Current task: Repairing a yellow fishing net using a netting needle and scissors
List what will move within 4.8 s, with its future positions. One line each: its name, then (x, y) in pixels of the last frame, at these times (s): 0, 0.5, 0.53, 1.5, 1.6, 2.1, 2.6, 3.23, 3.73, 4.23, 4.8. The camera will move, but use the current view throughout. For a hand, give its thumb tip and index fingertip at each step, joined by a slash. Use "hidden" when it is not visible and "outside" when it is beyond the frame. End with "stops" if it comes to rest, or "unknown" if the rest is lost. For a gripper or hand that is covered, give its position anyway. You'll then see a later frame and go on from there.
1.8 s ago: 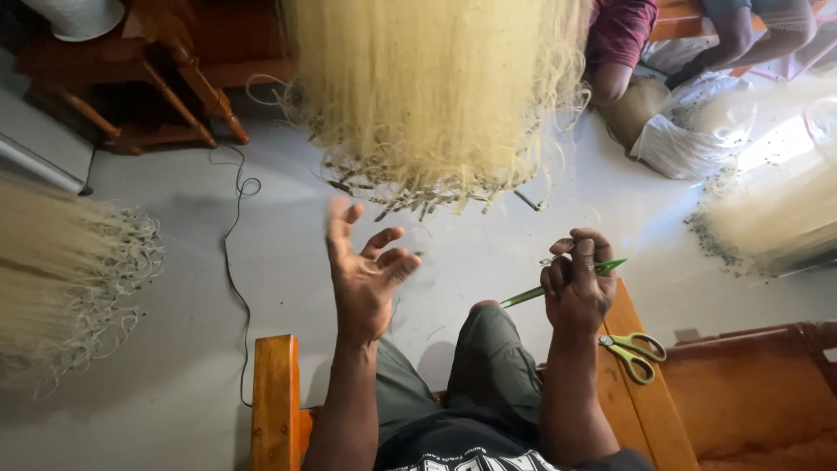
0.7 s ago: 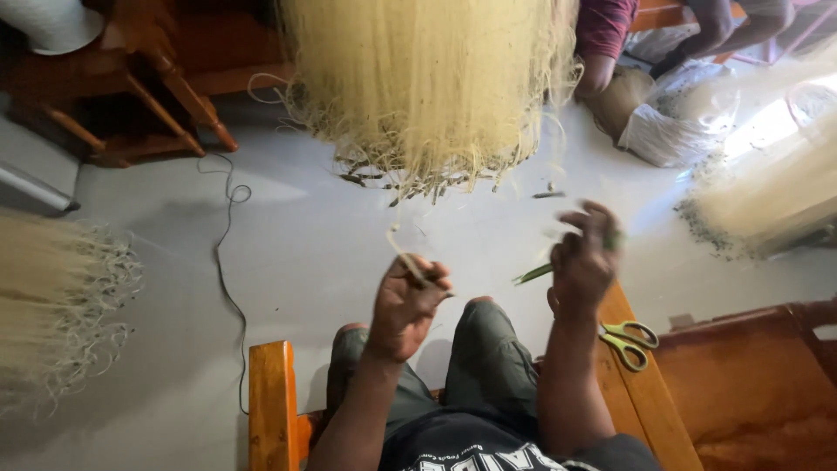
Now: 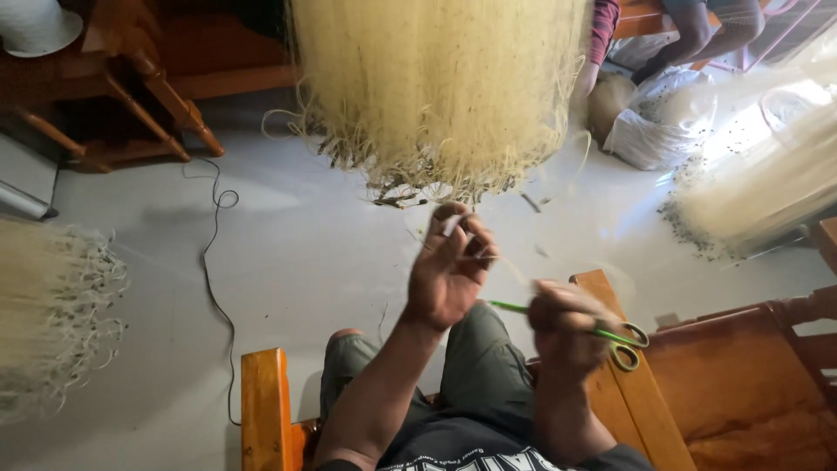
green netting needle: (569, 324) (527, 298) (526, 297) (568, 285) (565, 281) (515, 304) (714, 352) (512, 277) (455, 316) (637, 350) (573, 277)
yellow fishing net with weights: (435, 99) (422, 102) (420, 102) (392, 114) (394, 118) (417, 114) (446, 103) (418, 117) (380, 134) (383, 112) (429, 113)
left hand: (461, 233)/(460, 214) (381, 246)/(385, 241) (378, 249)/(382, 244) (405, 290)/(388, 271) (415, 298)/(397, 276) (494, 303)/(475, 299) (484, 232)/(490, 226) (353, 292)/(355, 280) (404, 315)/(403, 303) (385, 208)/(402, 194) (323, 331)/(328, 303)
right hand: (563, 294)/(548, 288) (563, 255)/(538, 257) (560, 254)/(535, 256) (584, 243)/(579, 237) (579, 238)/(577, 231) (496, 283)/(477, 267) (731, 328)/(745, 327) (532, 231)/(519, 224) (437, 302)/(416, 285) (667, 322)/(709, 352) (591, 233)/(578, 232)

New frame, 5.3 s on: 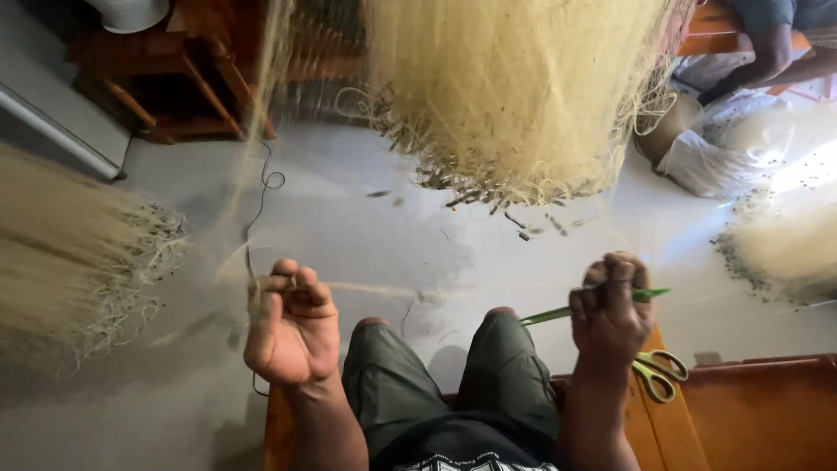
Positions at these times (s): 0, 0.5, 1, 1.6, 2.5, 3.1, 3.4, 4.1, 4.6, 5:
green netting needle: (595, 306) (658, 308) (608, 297) (551, 273) (491, 300) (542, 311) (538, 309) (528, 318) (605, 387) (689, 330)
yellow fishing net with weights: (510, 105) (500, 103) (461, 109) (451, 113) (494, 118) (495, 127) (485, 130) (460, 137) (476, 98) (490, 87)
left hand: (274, 295)/(277, 284) (317, 265)/(331, 256) (263, 280)/(278, 277) (285, 300)/(299, 293) (353, 311)/(344, 305) (408, 311)/(399, 306) (389, 312)/(389, 313) (356, 301)/(354, 303) (410, 253)/(419, 269) (330, 244)/(331, 225)
right hand: (625, 264)/(612, 262) (705, 268)/(691, 268) (629, 257)/(618, 254) (560, 233)/(554, 229) (495, 260)/(493, 260) (547, 276)/(544, 281) (529, 274)/(522, 278) (520, 291)/(512, 283) (607, 401)/(616, 403) (758, 298)/(743, 299)

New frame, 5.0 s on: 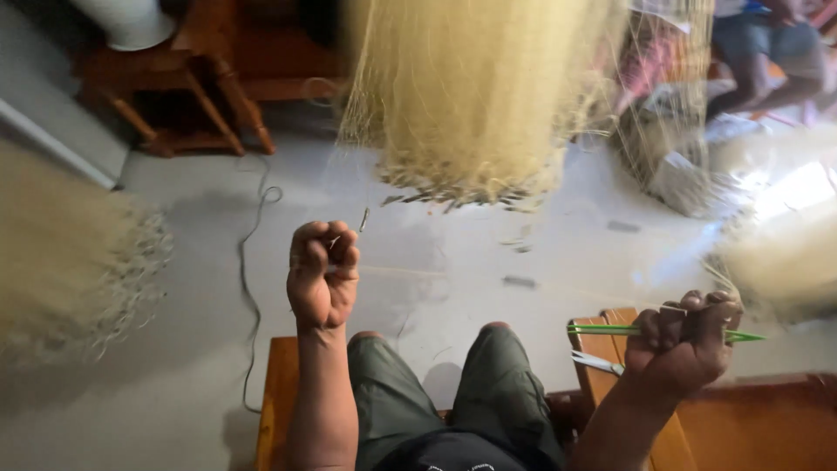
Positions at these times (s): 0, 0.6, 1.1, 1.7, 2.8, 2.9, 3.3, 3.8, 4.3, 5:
green netting needle: (667, 334) (600, 298) (465, 326) (582, 328) (525, 315) (527, 315) (525, 315) (525, 318) (488, 348) (519, 409)
yellow fishing net with weights: (477, 102) (481, 108) (474, 127) (458, 127) (473, 122) (474, 124) (479, 128) (475, 135) (459, 140) (471, 197)
left hand: (325, 248)/(326, 230) (288, 273)/(298, 261) (405, 313)/(417, 310) (324, 242)/(327, 228) (306, 280)/(283, 236) (306, 283)/(280, 241) (305, 270)/(304, 260) (311, 270)/(318, 264) (415, 311)/(428, 298) (460, 378)/(457, 368)
right hand: (729, 302)/(715, 302) (638, 261)/(629, 264) (454, 316)/(433, 300) (610, 296)/(593, 303) (535, 281)/(531, 284) (540, 282)/(535, 285) (541, 285)/(529, 288) (535, 286)/(524, 287) (484, 312)/(452, 308) (488, 370)/(482, 363)

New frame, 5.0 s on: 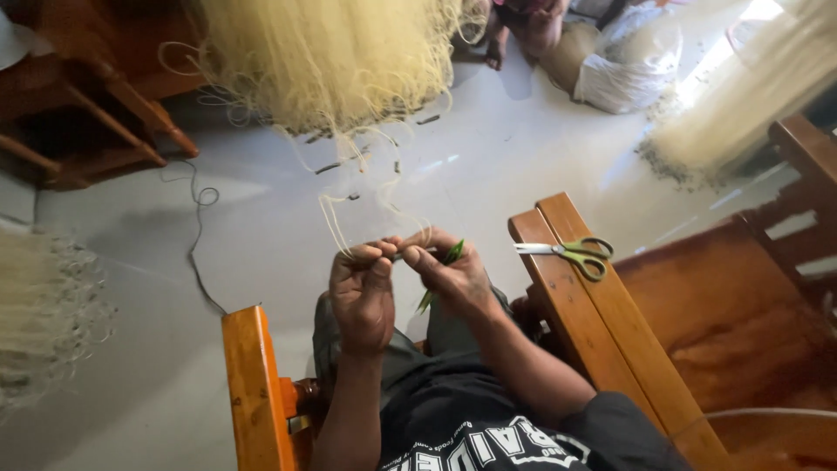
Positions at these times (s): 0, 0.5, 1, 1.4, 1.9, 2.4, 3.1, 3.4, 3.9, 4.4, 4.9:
green netting needle: (442, 273) (628, 254) (639, 267) (557, 236) (472, 261) (477, 262) (478, 268) (481, 267) (480, 267) (479, 272) (473, 274)
green-handled scissors: (572, 254) (570, 253) (572, 249) (514, 232) (436, 269) (437, 270) (439, 273) (441, 273) (439, 274) (435, 272) (428, 267)
yellow fishing net with weights: (333, 72) (332, 91) (341, 96) (332, 96) (319, 78) (309, 79) (320, 95) (325, 92) (329, 92) (315, 92) (308, 91)
left hand: (381, 261)/(375, 252) (313, 262)/(304, 254) (303, 259)/(301, 246) (314, 263)/(316, 256) (322, 269)/(321, 264) (330, 275)/(328, 272) (334, 278)/(332, 275) (335, 281)/(333, 275) (337, 280)/(335, 275) (317, 279)/(314, 276) (331, 280)/(324, 280)
right hand: (404, 245)/(400, 243) (582, 251)/(581, 247) (585, 268)/(590, 254) (531, 259)/(516, 242) (454, 300)/(418, 274) (463, 295)/(425, 278) (464, 302)/(424, 287) (466, 298)/(427, 285) (463, 297)/(424, 281) (460, 298)/(424, 267) (458, 289)/(418, 251)

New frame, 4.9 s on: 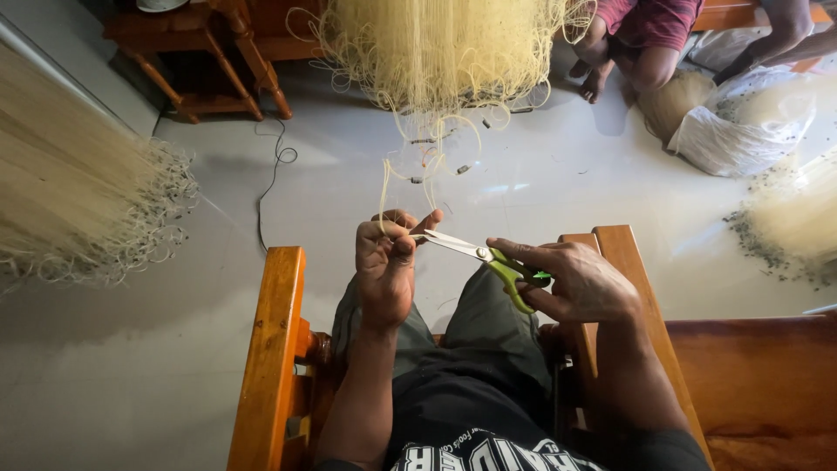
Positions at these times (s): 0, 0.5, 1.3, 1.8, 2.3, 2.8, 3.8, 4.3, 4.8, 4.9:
green netting needle: (541, 276) (543, 276) (550, 258) (548, 250) (551, 248) (610, 229) (675, 228) (559, 241) (575, 257) (602, 245)
green-handled scissors: (494, 260) (494, 261) (507, 249) (511, 236) (518, 233) (586, 225) (604, 268) stops
yellow fishing net with weights: (442, 58) (442, 56) (458, 54) (462, 50) (452, 46) (446, 48) (454, 54) stops
left hand: (407, 238)/(400, 237) (405, 239)/(398, 234) (406, 244)/(400, 243) (430, 258)/(421, 256) (432, 255)/(425, 251) (305, 204)/(305, 192) (292, 231)/(296, 225) (473, 254)/(462, 227) (519, 283)/(491, 241) (498, 273)/(466, 236)
right hand: (522, 287)/(492, 239) (525, 283)/(494, 242) (522, 260)/(504, 221) (523, 244)/(508, 212) (529, 239)/(515, 209) (600, 237)/(588, 210) (641, 230)/(670, 212) (550, 242)/(537, 224) (624, 249)/(615, 234) (676, 238)/(659, 222)

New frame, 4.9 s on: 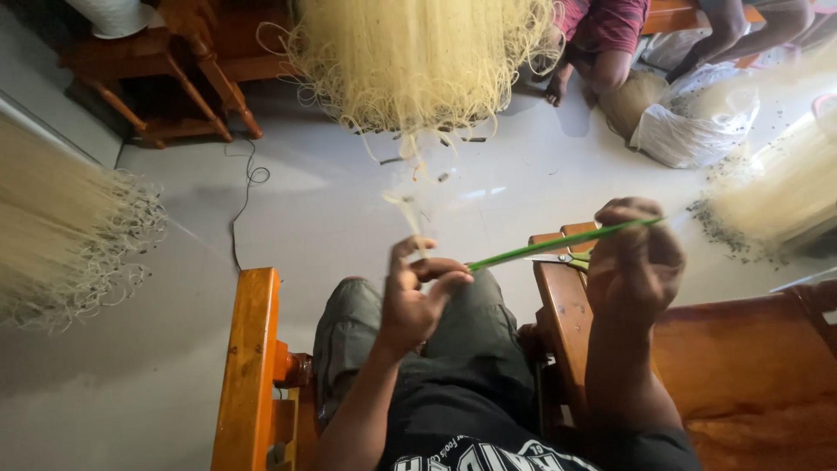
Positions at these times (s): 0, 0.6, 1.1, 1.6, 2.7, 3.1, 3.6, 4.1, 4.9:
green netting needle: (565, 243) (592, 262) (591, 243) (594, 244) (527, 267) (478, 255) (424, 235) (431, 237) (432, 247)
yellow fishing net with weights: (412, 65) (414, 71) (405, 76) (403, 79) (414, 80) (406, 70) (388, 72) (381, 73) (385, 79)
left hand: (468, 278)/(435, 244) (443, 268)/(409, 249) (436, 270)/(414, 264) (430, 268)/(408, 263) (369, 252)/(374, 253) (351, 254)/(366, 255) (347, 251)/(361, 243) (374, 248)/(372, 231) (376, 261)/(369, 260)
right hand: (631, 231)/(614, 217) (638, 255)/(591, 243) (623, 213)/(583, 210) (607, 210)/(578, 207) (487, 263)/(488, 259) (438, 253)/(435, 253) (386, 235)/(378, 230) (390, 234)/(384, 231) (392, 243)/(389, 240)

